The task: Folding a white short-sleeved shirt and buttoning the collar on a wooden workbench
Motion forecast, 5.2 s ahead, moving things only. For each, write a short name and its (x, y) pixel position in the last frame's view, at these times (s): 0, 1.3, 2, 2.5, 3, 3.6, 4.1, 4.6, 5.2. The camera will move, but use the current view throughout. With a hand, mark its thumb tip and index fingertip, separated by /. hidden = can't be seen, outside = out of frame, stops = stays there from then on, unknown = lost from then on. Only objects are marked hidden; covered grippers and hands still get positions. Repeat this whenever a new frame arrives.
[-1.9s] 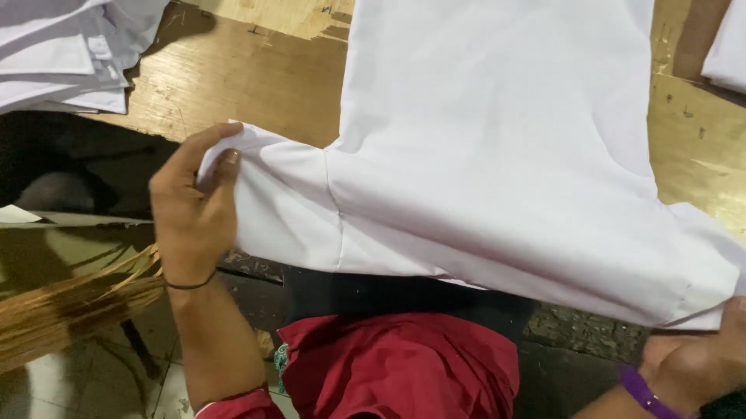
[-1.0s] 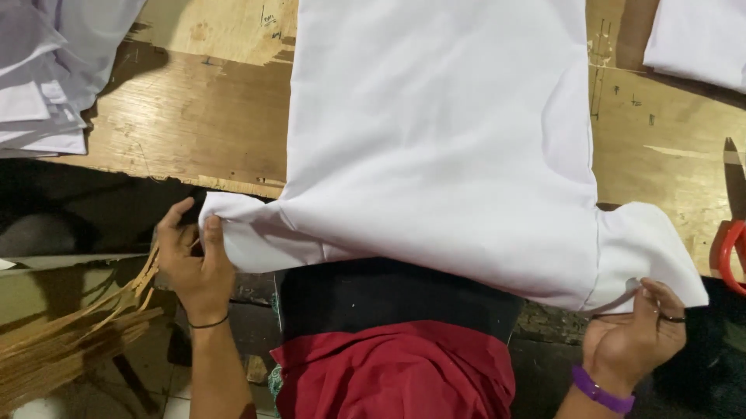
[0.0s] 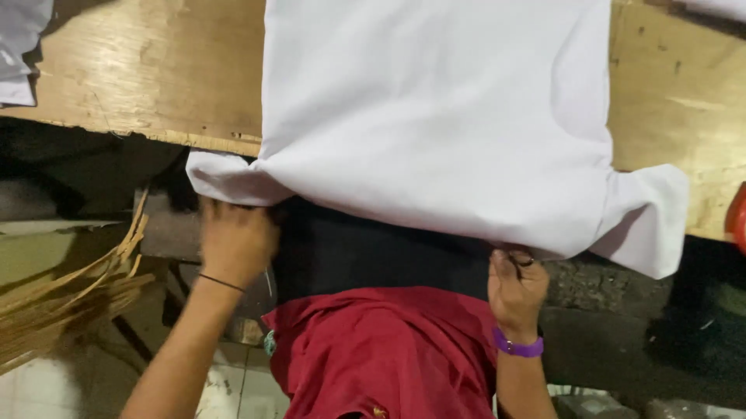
white short-sleeved shirt: (437, 111) (436, 130) (451, 154) (413, 252) (439, 136) (449, 88) (436, 63) (437, 54) (442, 37)
left hand: (271, 223)/(265, 207) (316, 282)/(276, 253) (218, 290)/(229, 281) unknown
right hand: (497, 254)/(497, 258) (525, 284)/(522, 285) (582, 293)/(589, 291) unknown

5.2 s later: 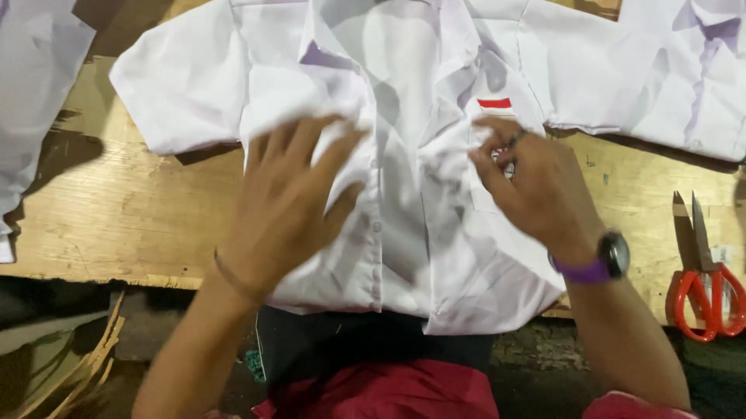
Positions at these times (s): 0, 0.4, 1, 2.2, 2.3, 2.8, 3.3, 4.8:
white short-sleeved shirt: (402, 163) (402, 163) (402, 200) (408, 241) (405, 236) (394, 201) (392, 186) (397, 227)
left hand: (362, 181)/(365, 136) (394, 351)/(387, 325) (436, 407)/(434, 401) (442, 373)/(444, 353) (432, 362)/(434, 344) (402, 376)/(400, 349) (357, 324)/(347, 298) outside
right hand: (472, 158)/(474, 133) (465, 344)/(461, 337) (465, 404)/(476, 364) outside outside (533, 400)/(528, 393) (467, 367)/(497, 361) (432, 415)/(431, 388)

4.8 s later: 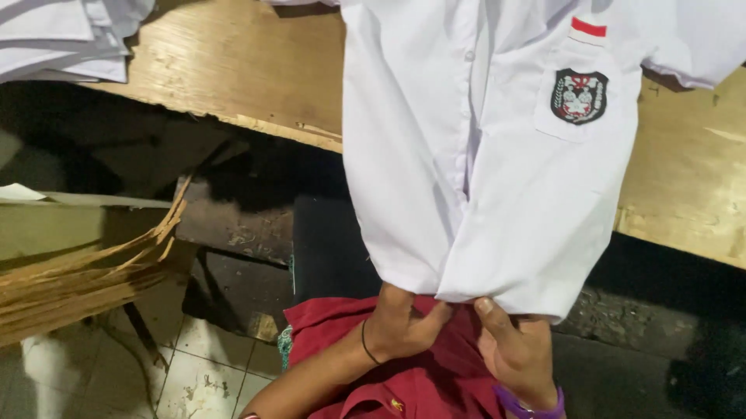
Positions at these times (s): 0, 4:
white short-sleeved shirt: (484, 105) (466, 86)
left hand: (451, 295)/(450, 288) (430, 277)/(434, 303)
right hand: (479, 313)/(485, 284) (440, 294)/(424, 289)

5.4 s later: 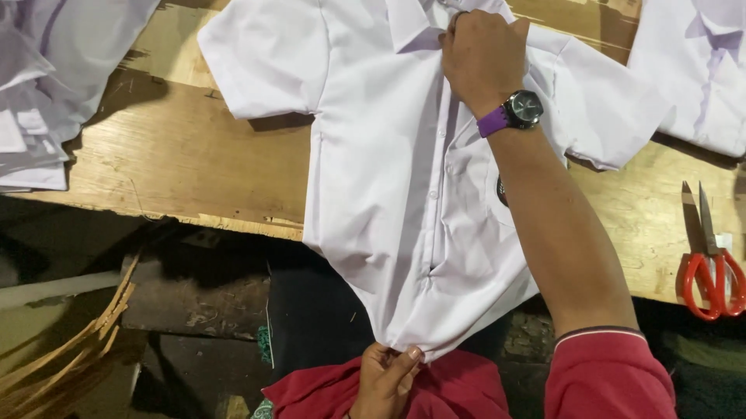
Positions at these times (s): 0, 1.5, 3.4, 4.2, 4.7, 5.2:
white short-sleeved shirt: (441, 169) (434, 163) (433, 161) (426, 155) (436, 155) (438, 148)
left hand: (417, 351)/(413, 337) (414, 342)/(411, 334) (408, 347)/(418, 355) (332, 315)/(336, 296) (357, 363)/(359, 314) (407, 321)/(400, 299)
right hand: (449, 32)/(457, 45) (469, 23)/(467, 34) (448, 7)/(458, 4) (452, 29)/(439, 4) (442, 48)/(463, 16) (422, 332)/(415, 325)

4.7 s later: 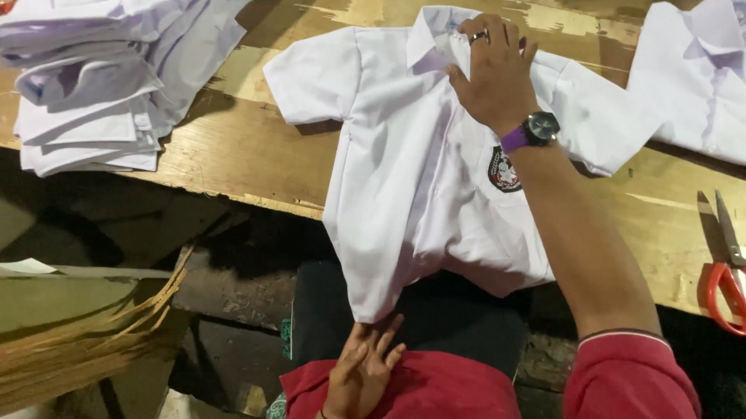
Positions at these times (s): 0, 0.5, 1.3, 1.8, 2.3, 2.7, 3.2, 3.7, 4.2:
left hand: (366, 342)/(372, 303) (415, 311)/(411, 293) (404, 322)/(404, 287) (414, 326)/(416, 322) (411, 315)/(407, 290) (426, 320)/(417, 291) (430, 313)/(423, 284) (450, 320)/(454, 301) (425, 312)/(434, 300)
right hand: (450, 72)/(466, 47) (430, 325)/(424, 319) (415, 348)/(428, 314) (437, 330)/(438, 313) (433, 329)/(432, 314) (469, 326)/(462, 317) (435, 343)/(442, 317) (456, 310)/(458, 294) (475, 310)/(472, 306)

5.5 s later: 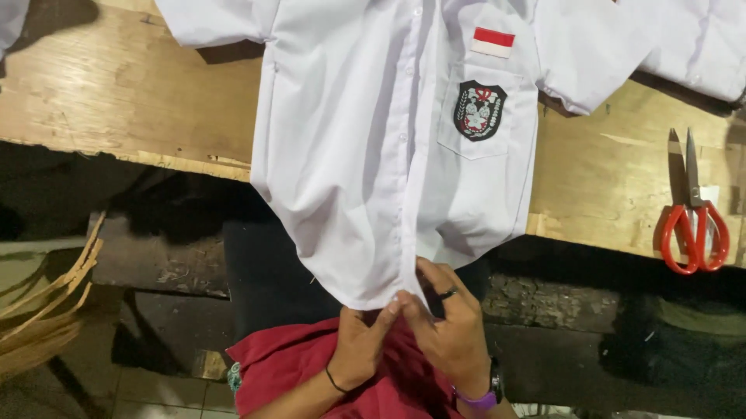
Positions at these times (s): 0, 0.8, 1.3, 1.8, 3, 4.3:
white short-sleeved shirt: (402, 111) (404, 92) (410, 87) (404, 94) (403, 86) (403, 86)
left hand: (398, 302)/(399, 275) (344, 263)/(352, 239) (399, 226)/(419, 197) (321, 252)/(331, 252) outside outside
right hand: (401, 295)/(411, 259) (509, 241)/(512, 228) (492, 214)/(494, 214) (577, 239)/(634, 232) outside outside

